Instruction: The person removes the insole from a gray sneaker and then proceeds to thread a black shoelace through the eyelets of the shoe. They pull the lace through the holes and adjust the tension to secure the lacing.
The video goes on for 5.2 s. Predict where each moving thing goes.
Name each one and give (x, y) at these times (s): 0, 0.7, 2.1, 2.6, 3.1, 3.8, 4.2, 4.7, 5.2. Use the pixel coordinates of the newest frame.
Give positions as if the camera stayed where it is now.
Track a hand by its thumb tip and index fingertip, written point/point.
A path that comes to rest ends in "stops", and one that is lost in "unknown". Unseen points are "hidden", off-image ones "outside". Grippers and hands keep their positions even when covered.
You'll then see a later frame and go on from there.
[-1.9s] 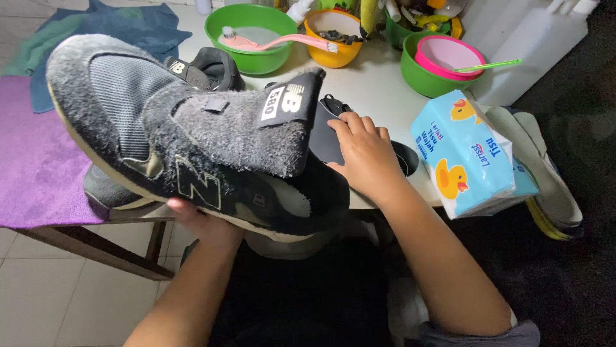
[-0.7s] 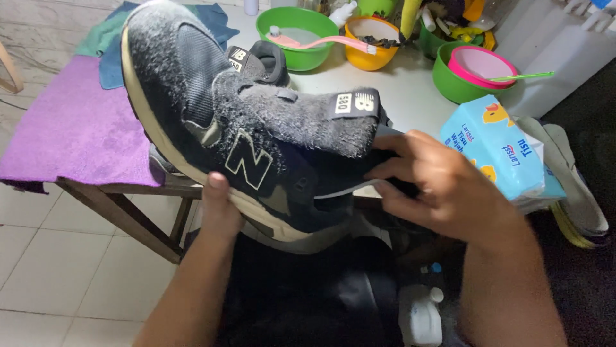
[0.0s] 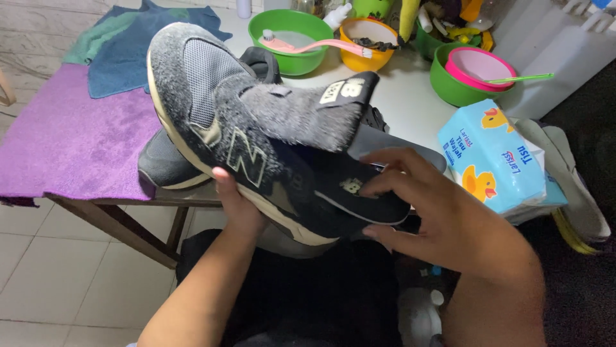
gray New Balance sneaker: (260, 135) (288, 129) (226, 136) (250, 132) (337, 95) (335, 138) (340, 121) (356, 113) (321, 123)
gray New Balance sneaker: (173, 159) (173, 159) (173, 159) (173, 159) (173, 159) (173, 159) (173, 159) (211, 114) (219, 149)
black insole: (385, 145) (385, 145) (369, 146) (388, 111) (400, 72) (419, 76) (246, 147) (314, 138) (259, 121)
left hand: (220, 170)/(256, 140) (230, 142)/(267, 119) (271, 184)/(237, 166) (297, 191)/(261, 163) (342, 209)/(257, 145) (281, 166)/(301, 137) (272, 184)/(276, 175) (215, 193)/(175, 124) (263, 207)/(251, 170)
right hand: (367, 236)/(363, 195) (317, 204)/(324, 203) (372, 149)/(383, 100) (391, 138)/(409, 119) (371, 103)/(384, 77) (397, 105)/(416, 58) (280, 212)/(286, 146) (350, 187)/(346, 124) (281, 190)/(297, 135)

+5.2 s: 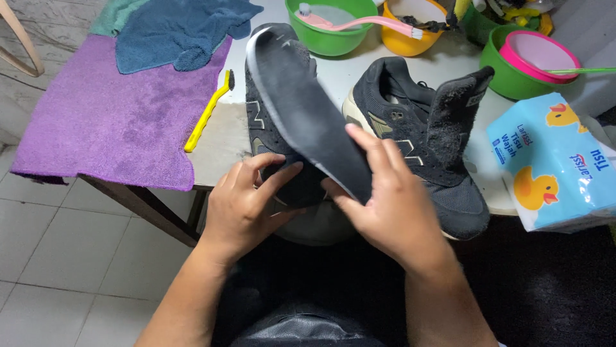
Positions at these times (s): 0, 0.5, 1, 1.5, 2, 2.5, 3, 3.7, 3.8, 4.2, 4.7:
gray New Balance sneaker: (274, 145) (312, 152) (317, 181) (320, 168) (316, 173) (318, 173) (321, 178) (319, 177) (322, 180) stops
black insole: (308, 111) (340, 77) (303, 59) (373, 30) (303, 62) (305, 81) (303, 94) (304, 113) (308, 112) hidden hidden
left hand: (301, 203)/(295, 165) (332, 268)/(332, 225) (301, 119)/(283, 91) (295, 141)/(303, 149) (299, 145)/(303, 149) (298, 156)/(290, 146) (283, 159)/(283, 148) (283, 154)/(285, 145) (287, 157)/(290, 150) (286, 164)/(293, 159) (291, 162)/(293, 156)
right hand: (329, 189)/(349, 129) (330, 154)/(366, 97) (327, 148)/(366, 57) (474, 31)/outside (350, 11)/(293, 22) (338, 47)/(294, 72) (306, 67)/(282, 66) (314, 77)/(299, 86) (309, 75)/(293, 89) (302, 103)/(294, 106) (279, 93)/(283, 96)

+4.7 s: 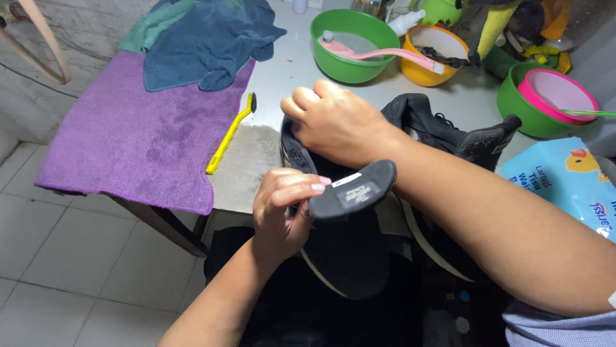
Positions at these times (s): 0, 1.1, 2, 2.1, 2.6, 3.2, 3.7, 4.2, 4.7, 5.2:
gray New Balance sneaker: (452, 145) (452, 145) (452, 145) (452, 145) (452, 145) (452, 145) (452, 145) (447, 191) (396, 169) (412, 176)
gray New Balance sneaker: (342, 207) (339, 208) (338, 204) (338, 201) (329, 195) (329, 194) (302, 163) (296, 162) stops
left hand: (319, 198)/(321, 192) (312, 210)/(316, 206) (312, 204)/(311, 195) (314, 203)/(310, 187) (312, 147)/(307, 143) (324, 127)/(322, 113) (311, 94)/(284, 101) (391, 300)/(400, 295) (414, 296)/(418, 239) (499, 309)/(533, 288)
right hand: (305, 122)/(308, 124) (327, 185)/(337, 182) (322, 160)/(305, 146) (316, 151)/(306, 138) (343, 82)/(315, 120) (335, 134)/(335, 136) (399, 228)/(392, 157) (454, 260)/(474, 244) (379, 262)/(369, 260) (506, 186)/(504, 167)

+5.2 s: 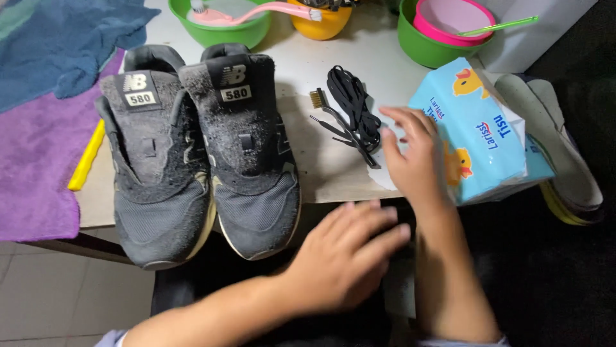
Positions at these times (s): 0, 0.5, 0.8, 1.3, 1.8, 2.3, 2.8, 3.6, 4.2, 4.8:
black shoelace: (354, 108) (378, 126) (433, 123) (388, 118) (388, 118) (403, 133) (403, 132) (358, 131) (331, 70) (290, 118)
black shoelace: (354, 108) (378, 126) (433, 123) (388, 118) (388, 118) (403, 133) (403, 132) (367, 104) (384, 100) (296, 166)
black brush with brass bristles: (343, 125) (343, 125) (339, 126) (340, 124) (364, 100) (498, 118) (493, 124) stops
left hand: (382, 261)/(405, 232) (383, 196)/(373, 164) (378, 199)/(368, 180) (375, 205)/(368, 187) (382, 197)/(386, 168) (409, 190)/(401, 170) (391, 167)/(388, 164) (303, 210)/(320, 216) (139, 142)/(134, 150) (280, 130)/(264, 143)
right hand: (389, 130)/(380, 110) (405, 129)/(397, 123) (456, 126)/(446, 116) (347, 151)/(363, 146) (390, 125)/(399, 133) (512, 144)/(532, 149) (389, 179)/(391, 133) (365, 127)/(357, 119) outside/(417, 4) (289, 115)/(274, 95)

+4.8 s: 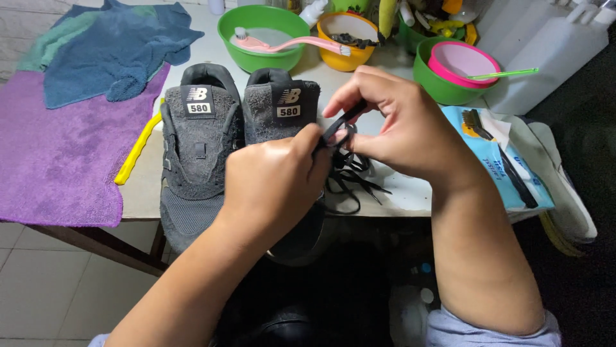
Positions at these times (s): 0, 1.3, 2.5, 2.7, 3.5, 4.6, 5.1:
black shoelace: (339, 135) (321, 37) (256, 111) (239, 181) (224, 197) (260, 126) (208, 176)
black shoelace: (348, 173) (367, 169) (367, 169) (349, 179) (388, 167) stops
left hand: (324, 145)/(308, 155) (199, 12)/(181, 28) (30, 134)/(21, 143) (20, 147)/(40, 182) (81, 153)/(115, 168) (100, 130)/(127, 144) (3, 151)/(27, 151)
right hand: (335, 133)/(328, 116) (445, 66)/(441, 61) (387, 147)/(382, 143) (352, 184)/(350, 178) (319, 193)/(329, 195) (495, 122)/(471, 151) (461, 203)/(448, 218)

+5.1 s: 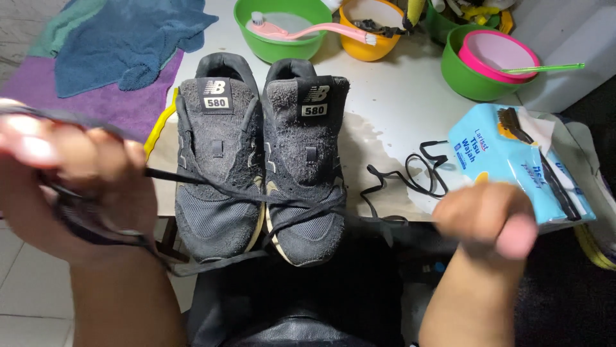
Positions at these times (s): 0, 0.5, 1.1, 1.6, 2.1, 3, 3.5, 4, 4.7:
black shoelace: (231, 191) (280, 202) (252, 172) (309, 207) (302, 216) (350, 145) (329, 178) (285, 138) (289, 119)
black shoelace: (414, 175) (414, 175) (435, 164) (432, 167) (429, 155) stops
left hand: (10, 154)/(35, 154) (224, 223)/(231, 221) (10, 200)/(41, 164) (60, 198)/(51, 210) (186, 199)/(211, 224) (202, 175)/(195, 196) (260, 122)/(250, 124) (283, 97)/(273, 72) (286, 93)/(282, 100)
right hand: (508, 222)/(486, 233) (351, 223)/(356, 211) (494, 102)/(493, 114) (512, 71)/(498, 81) (417, 123)/(411, 86) (401, 126)/(408, 107) (294, 106)/(332, 91) (295, 92)/(304, 82) (337, 151)/(320, 124)

